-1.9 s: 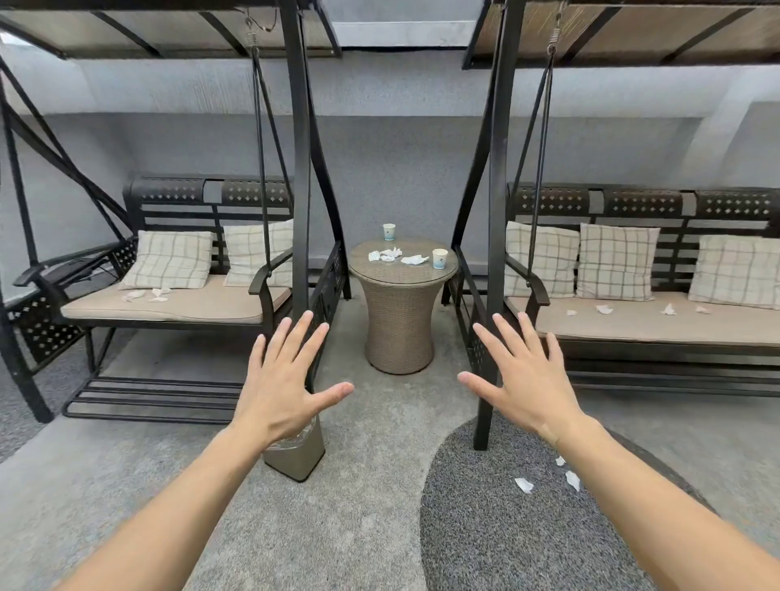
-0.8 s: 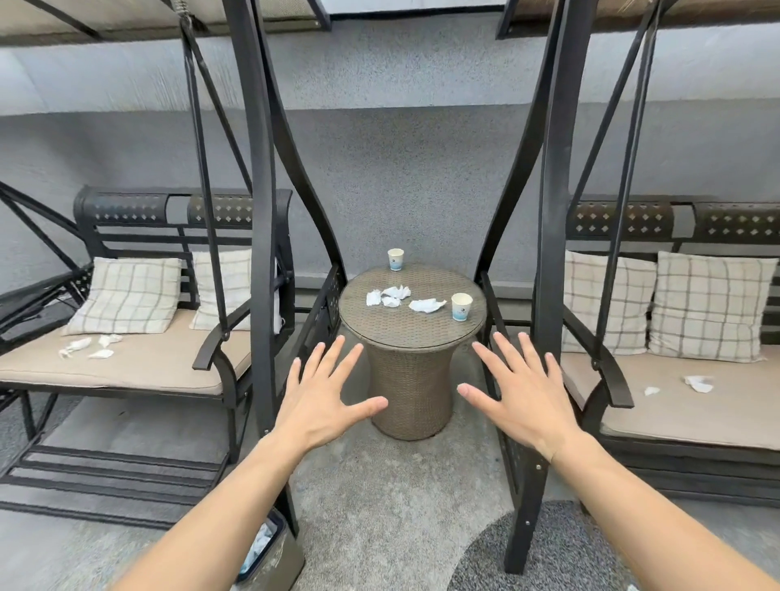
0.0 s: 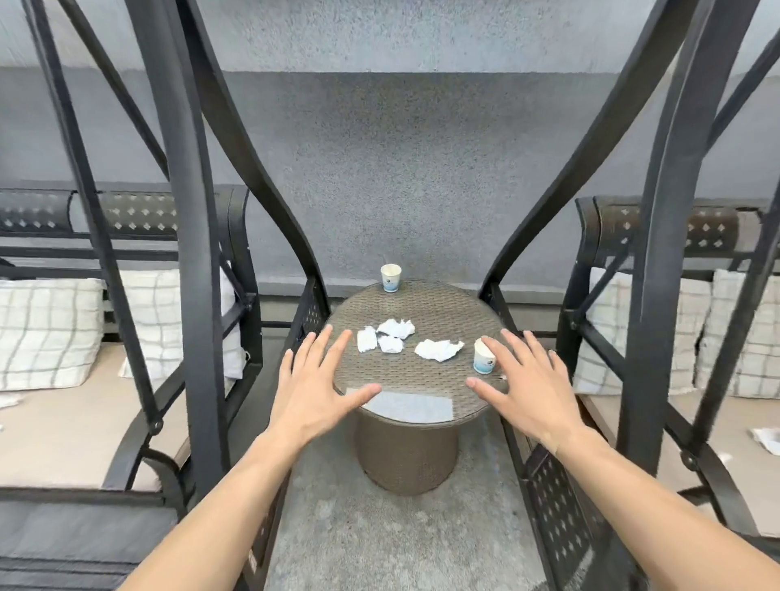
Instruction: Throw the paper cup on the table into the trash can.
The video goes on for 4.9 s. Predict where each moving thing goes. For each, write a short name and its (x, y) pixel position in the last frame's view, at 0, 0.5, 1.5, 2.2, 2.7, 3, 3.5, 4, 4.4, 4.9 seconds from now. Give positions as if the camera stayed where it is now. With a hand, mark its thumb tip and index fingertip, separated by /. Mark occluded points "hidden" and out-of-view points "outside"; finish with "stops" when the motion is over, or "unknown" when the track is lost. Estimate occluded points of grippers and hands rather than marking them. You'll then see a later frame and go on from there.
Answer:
paper cup with stained inside: (391, 278) (391, 278) (391, 278) (391, 278) (394, 274) (400, 271) (395, 269) (339, 311) (199, 412) outside
white and blue paper cup: (484, 356) (484, 356) (484, 356) (484, 356) (477, 355) (473, 330) (457, 289) (385, 300) (260, 365) outside
left hand: (375, 381)/(347, 324) (389, 308)/(367, 275) (401, 281)/(383, 266) (404, 285)/(393, 262) (398, 277)/(392, 262) (406, 275)/(399, 257) (402, 276)/(395, 251) (351, 321)/(331, 291) (217, 424)/(175, 392) outside
right hand: (471, 374)/(487, 333) (464, 310)/(479, 285) (465, 342)/(483, 322) (462, 352)/(476, 335) (467, 354)/(481, 341) (462, 331)/(480, 316) (447, 296)/(462, 270) (376, 316)/(375, 277) (248, 391)/(233, 341) outside/(13, 569)

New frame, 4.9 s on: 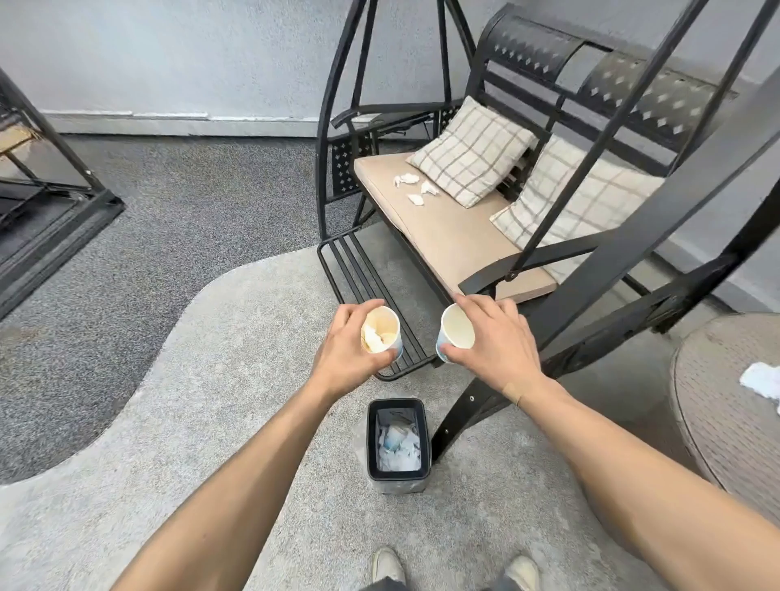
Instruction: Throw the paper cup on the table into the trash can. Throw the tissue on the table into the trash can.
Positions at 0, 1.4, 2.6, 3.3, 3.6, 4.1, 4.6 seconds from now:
paper cup with stained inside: (383, 333) (384, 430) hidden hidden hidden hidden hidden
white and blue paper cup: (456, 331) (412, 427) (410, 447) (410, 447) hidden hidden hidden
left hand: (399, 349)/(384, 302) (393, 450)/(381, 422) (406, 418)/(390, 384) (540, 337)/(535, 275) (725, 354)/(729, 285) outside outside
right hand: (440, 344)/(456, 293) (408, 438)/(406, 412) (409, 413)/(409, 382) (568, 334)/(589, 290) outside outside outside

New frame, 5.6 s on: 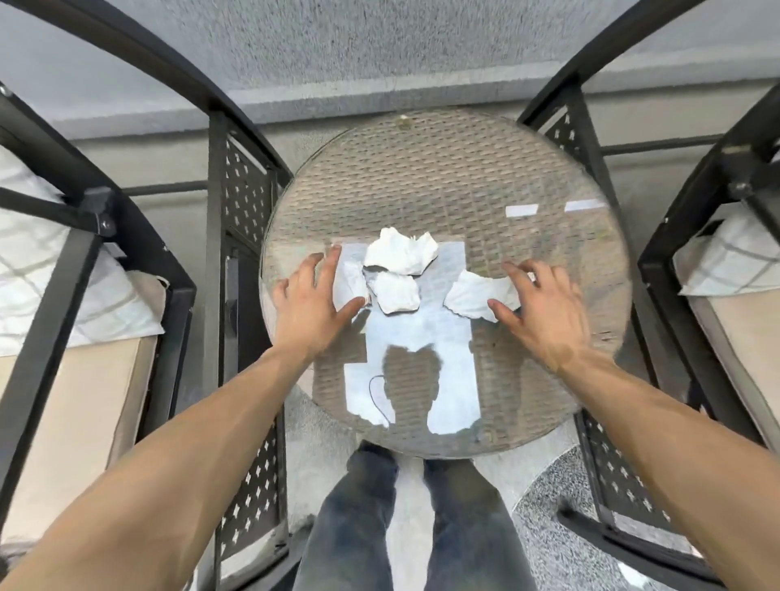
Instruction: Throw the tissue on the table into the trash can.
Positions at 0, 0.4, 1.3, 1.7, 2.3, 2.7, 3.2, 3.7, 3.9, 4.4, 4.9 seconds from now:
small crumpled white tissue: (350, 280) (352, 285) (404, 326) (399, 324) (365, 278) (365, 352) outside outside outside outside outside
long crumpled white tissue: (479, 296) (477, 292) hidden hidden (491, 276) (559, 327) (282, 556) outside outside outside outside
crumpled white tissue wad: (394, 292) (394, 292) (401, 293) (400, 301) (362, 269) (363, 337) outside outside outside outside outside
large crumpled white tissue: (401, 251) (401, 251) (387, 253) (398, 263) (465, 227) (514, 265) (218, 510) outside outside outside outside
left hand: (361, 296)/(333, 247) (352, 290)/(344, 269) (399, 314)/(407, 307) (380, 318)/(395, 306) (360, 282)/(365, 256) (357, 348)/(357, 330) outside outside outside outside outside
right hand: (494, 301)/(509, 264) (477, 308)/(485, 291) (414, 274)/(412, 268) (423, 277)/(414, 270) (491, 249)/(485, 228) (553, 301)/(541, 280) (289, 539)/(250, 554) outside outside outside outside

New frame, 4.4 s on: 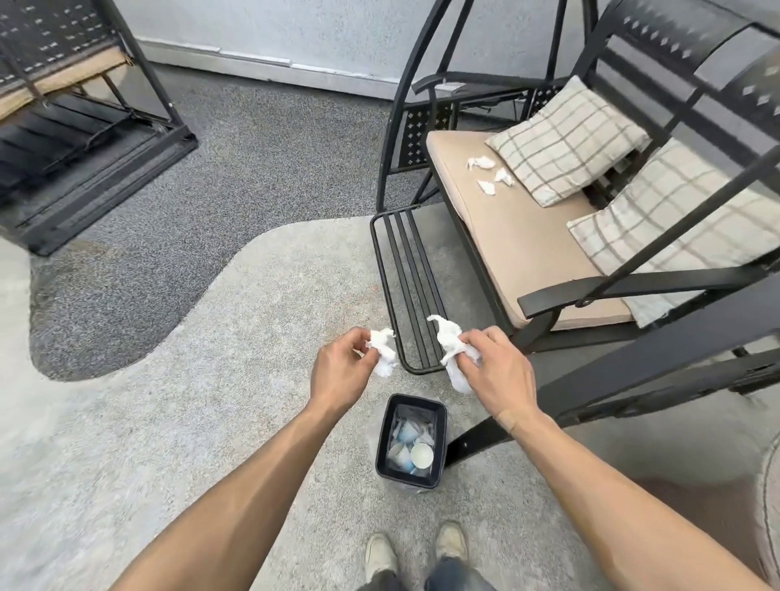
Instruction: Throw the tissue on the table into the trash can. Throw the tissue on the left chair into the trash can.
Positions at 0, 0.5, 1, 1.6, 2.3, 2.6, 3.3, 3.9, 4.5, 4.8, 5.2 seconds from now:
small crumpled white tissue: (383, 352) (388, 392) (393, 443) (401, 446) hidden hidden hidden hidden hidden hidden hidden
long crumpled white tissue: (459, 373) (452, 407) (426, 443) (421, 442) hidden hidden hidden hidden hidden hidden hidden
crumpled white tissue wad: (383, 349) (388, 390) (392, 442) (401, 446) hidden hidden hidden hidden hidden hidden hidden
large crumpled white tissue: (448, 336) (443, 378) (422, 420) (413, 429) hidden hidden hidden hidden hidden hidden hidden
left hand: (377, 348)/(376, 339) (382, 392)/(381, 384) (387, 442)/(388, 435) (394, 442)/(392, 437) (364, 373)/(356, 359) (344, 311)/(326, 279) (235, 295)/(183, 243) (51, 258)/(11, 219) (121, 145)/(102, 114) (183, 91)/(170, 65) (239, 55)/(234, 34)
right hand: (457, 352)/(458, 345) (448, 390)/(449, 384) (426, 425)/(429, 423) (419, 433)/(420, 427) (419, 351)/(424, 328) (413, 281)/(422, 234) (325, 268)/(324, 208) (149, 233)/(156, 184) (189, 143)/(203, 109) (238, 91)/(253, 66) (283, 60)/(300, 39)

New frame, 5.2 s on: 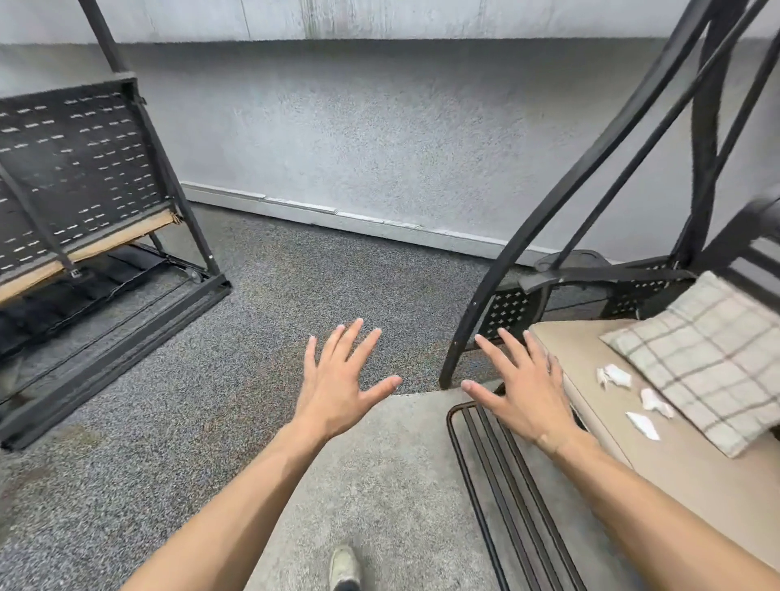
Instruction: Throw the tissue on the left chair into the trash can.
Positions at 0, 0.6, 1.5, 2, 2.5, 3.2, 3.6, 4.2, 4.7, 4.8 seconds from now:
small flat tissue scrap: (642, 425) (642, 425) (642, 425) (642, 425) (642, 425) (637, 416) (641, 405) hidden hidden hidden
small crumpled tissue scrap: (618, 375) (618, 375) (618, 375) (618, 375) (618, 375) (618, 375) (618, 375) (619, 379) (625, 372) (638, 362)
pointed crumpled tissue scrap: (656, 402) (656, 402) (656, 402) (656, 402) (656, 402) (656, 402) (656, 402) (647, 402) (644, 392) (660, 384)
left hand: (395, 376)/(376, 326) (454, 270)/(454, 242) (643, 268)/(652, 249) (647, 281)/(656, 271) (625, 334)/(637, 324) (603, 381)/(602, 380) (596, 366)/(598, 366) (609, 377)/(610, 378) (617, 367)/(618, 368) (628, 359)/(630, 358)
right hand: (466, 381)/(480, 334) (511, 296)/(540, 281) (695, 311)/(737, 308) (689, 318)/(728, 322) (662, 369)/(691, 372) (635, 419)/(636, 419) (647, 411)/(645, 406) (646, 407)/(649, 404) (648, 397)/(649, 396) (661, 389)/(661, 388)

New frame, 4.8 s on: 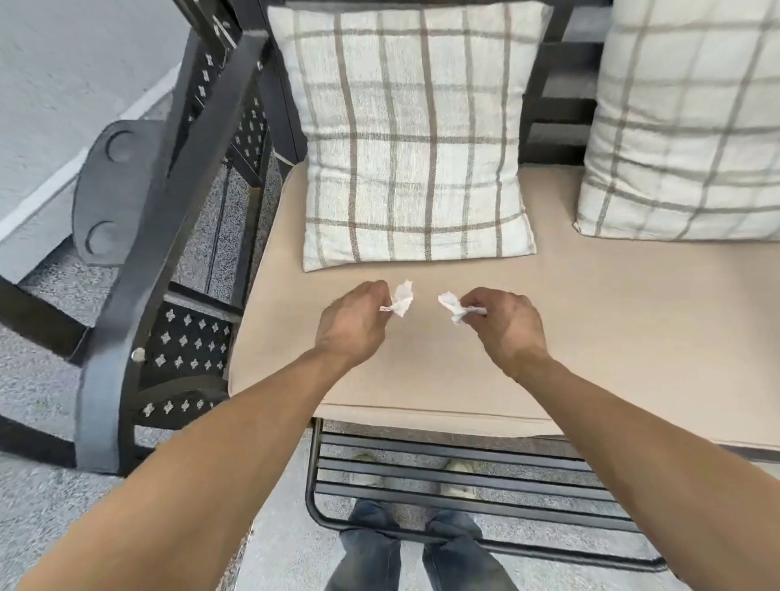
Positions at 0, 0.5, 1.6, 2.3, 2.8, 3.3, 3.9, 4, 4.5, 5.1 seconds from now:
small crumpled tissue scrap: (400, 299) (477, 206) hidden hidden hidden hidden outside outside outside hidden
pointed crumpled tissue scrap: (457, 306) (692, 207) hidden hidden hidden hidden outside outside outside hidden
left hand: (386, 308)/(385, 303) (447, 207)/(456, 201) unknown
right hand: (464, 312)/(461, 307) (718, 232)/(709, 203) unknown

